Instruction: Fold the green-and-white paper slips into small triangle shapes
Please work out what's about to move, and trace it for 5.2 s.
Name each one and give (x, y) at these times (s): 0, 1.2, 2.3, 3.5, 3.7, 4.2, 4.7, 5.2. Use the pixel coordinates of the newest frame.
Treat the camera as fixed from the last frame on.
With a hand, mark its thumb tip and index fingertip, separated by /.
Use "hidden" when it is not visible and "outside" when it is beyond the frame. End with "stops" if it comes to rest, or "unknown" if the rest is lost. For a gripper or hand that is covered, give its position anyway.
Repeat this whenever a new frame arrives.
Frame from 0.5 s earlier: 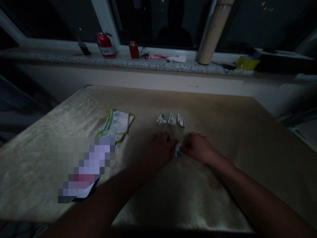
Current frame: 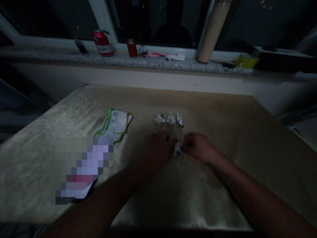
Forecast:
folded printed paper slip: (177, 149) (177, 146) (175, 145) (175, 145) (177, 144) (178, 143) (182, 141) (182, 142)
left hand: (174, 146)/(177, 143) (177, 145)/(176, 137) (179, 141)/(174, 134) (179, 141)/(172, 132) (178, 143)/(172, 132) (178, 143)/(172, 133) (176, 144)/(171, 140) (176, 143)/(173, 142)
right hand: (182, 146)/(184, 149) (183, 146)/(184, 150) (180, 142)/(184, 151) (182, 142)/(185, 156) (182, 142)/(186, 155) (181, 141)/(183, 150) (183, 139)/(183, 147) (180, 143)/(180, 149)

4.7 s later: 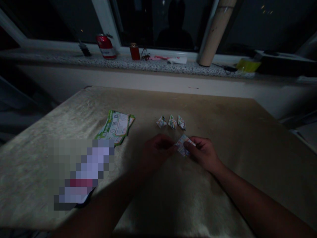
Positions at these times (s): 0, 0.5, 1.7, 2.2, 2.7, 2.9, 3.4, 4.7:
folded printed paper slip: (184, 145) (184, 146) (184, 148) (184, 147) (183, 146) (182, 144) (182, 153) (181, 156)
left hand: (178, 148)/(173, 143) (178, 147)/(174, 146) (178, 149)/(168, 146) (176, 149)/(167, 145) (174, 146)/(166, 142) (174, 146)/(168, 143) (179, 153)/(174, 149) (174, 161)/(173, 158)
right hand: (184, 143)/(185, 152) (182, 147)/(181, 153) (182, 148)/(182, 155) (183, 147)/(181, 153) (192, 140)/(187, 150) (188, 145)/(182, 139) (186, 152)/(181, 148) (186, 163)/(185, 161)

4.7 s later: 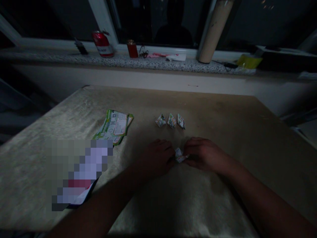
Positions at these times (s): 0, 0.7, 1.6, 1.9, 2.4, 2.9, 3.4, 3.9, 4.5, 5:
folded printed paper slip: (180, 155) (178, 152) (179, 153) (181, 147) (184, 143) (185, 143) (186, 148) (184, 153) (182, 157) (187, 154)
left hand: (174, 160)/(172, 158) (172, 153)/(170, 156) (174, 150)/(171, 150) (175, 146)/(172, 150) (177, 148)/(181, 146) (177, 146)/(179, 148) (179, 149)/(178, 154) (178, 149)/(174, 151) (180, 151)/(180, 157) (179, 151)/(181, 154)
right hand: (186, 162)/(184, 160) (184, 155)/(185, 158) (183, 154)/(184, 156) (183, 151)/(182, 151) (190, 149)/(187, 147) (191, 147)/(190, 150) (190, 147)/(193, 156) (189, 151)/(193, 159) (185, 155)/(191, 162) (183, 160)/(186, 163)

